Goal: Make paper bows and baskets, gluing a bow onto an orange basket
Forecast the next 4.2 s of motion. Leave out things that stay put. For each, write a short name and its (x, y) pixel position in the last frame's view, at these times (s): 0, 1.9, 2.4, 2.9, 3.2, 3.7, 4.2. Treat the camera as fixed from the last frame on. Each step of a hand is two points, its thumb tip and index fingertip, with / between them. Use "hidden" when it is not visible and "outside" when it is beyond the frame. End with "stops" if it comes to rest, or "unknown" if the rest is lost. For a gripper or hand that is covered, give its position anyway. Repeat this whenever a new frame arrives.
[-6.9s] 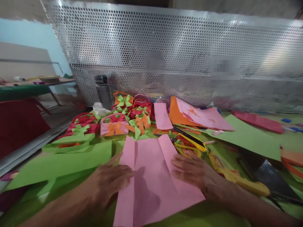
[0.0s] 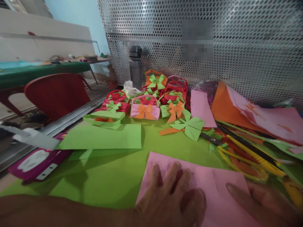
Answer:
pink paper sheet: (196, 194) (196, 191) (197, 195) (195, 192) (188, 189) (187, 188) (187, 186)
left hand: (199, 208)/(197, 190) (199, 214)/(196, 179) outside/(195, 178) (204, 226)/(193, 178) (198, 223)/(192, 181) (191, 215)/(191, 181) (194, 223)/(193, 184)

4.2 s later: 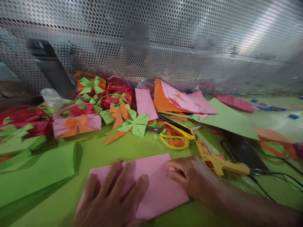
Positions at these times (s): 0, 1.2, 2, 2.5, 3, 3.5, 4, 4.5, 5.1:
pink paper sheet: (136, 188) (122, 192) (120, 195) (118, 197) (114, 202) (115, 203) (109, 199) (109, 198) (117, 189)
left hand: (144, 220)/(144, 181) outside/(135, 178) outside/(143, 216) outside unknown
right hand: (169, 173)/(176, 181) outside/(135, 188) outside/(168, 186) outside/(142, 202) outside/(141, 203) (167, 219)/(161, 187) (128, 216)/(138, 219) (145, 213)/(155, 215) (175, 189)/(186, 195)

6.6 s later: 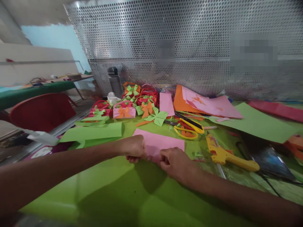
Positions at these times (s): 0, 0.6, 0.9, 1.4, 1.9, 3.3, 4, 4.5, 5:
pink paper sheet: (156, 146) (155, 147) (154, 147) (152, 148) (151, 145) (148, 142) (147, 141) stops
left hand: (148, 161)/(140, 161) (131, 152)/(122, 155) (122, 151)/(110, 151) (151, 133)/(146, 137) (147, 165)/(149, 164) (150, 155)/(150, 158) (149, 151)/(149, 159) (147, 149)/(149, 158) (146, 148)/(146, 157)
right hand: (163, 163)/(162, 167) (162, 163)/(163, 168) (163, 164)/(163, 168) (163, 163)/(165, 170) (164, 167)/(165, 168) (173, 160)/(168, 159) (164, 153)/(165, 161) (164, 152)/(165, 160) (165, 151)/(167, 156)

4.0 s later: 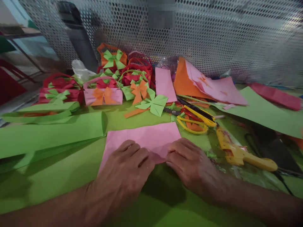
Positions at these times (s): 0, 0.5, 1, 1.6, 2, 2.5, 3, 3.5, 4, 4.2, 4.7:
left hand: (149, 161)/(149, 170) (146, 157)/(149, 166) (142, 153)/(144, 165) (146, 152)/(144, 163) (149, 152)/(152, 156) (155, 155)/(157, 160) (152, 153)/(151, 164) (152, 152)/(150, 159) (148, 153)/(149, 156) (149, 152)/(149, 156) (145, 156)/(156, 151)
right hand: (169, 159)/(171, 169) (170, 158)/(170, 166) (170, 154)/(172, 160) (171, 151)/(174, 158) (173, 151)/(175, 158) (173, 152)/(176, 159) (174, 153)/(176, 159) (177, 150)/(181, 156) stops

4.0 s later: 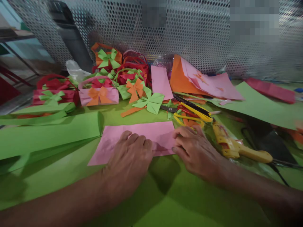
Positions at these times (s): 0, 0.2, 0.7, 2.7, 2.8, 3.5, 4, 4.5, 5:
pink paper sheet: (136, 139) (136, 139) (137, 137) (133, 138) (134, 138) (139, 139) (141, 141) stops
left hand: (146, 151)/(146, 154) (146, 150)/(146, 154) (142, 153)/(153, 148) unknown
right hand: (176, 145)/(178, 151) (176, 145)/(177, 151) (176, 146)/(179, 152) (171, 151)/(182, 153) (176, 150)/(188, 153) (171, 154)/(172, 157) (165, 156)/(169, 158) (161, 155)/(170, 154) (158, 153)/(169, 154)

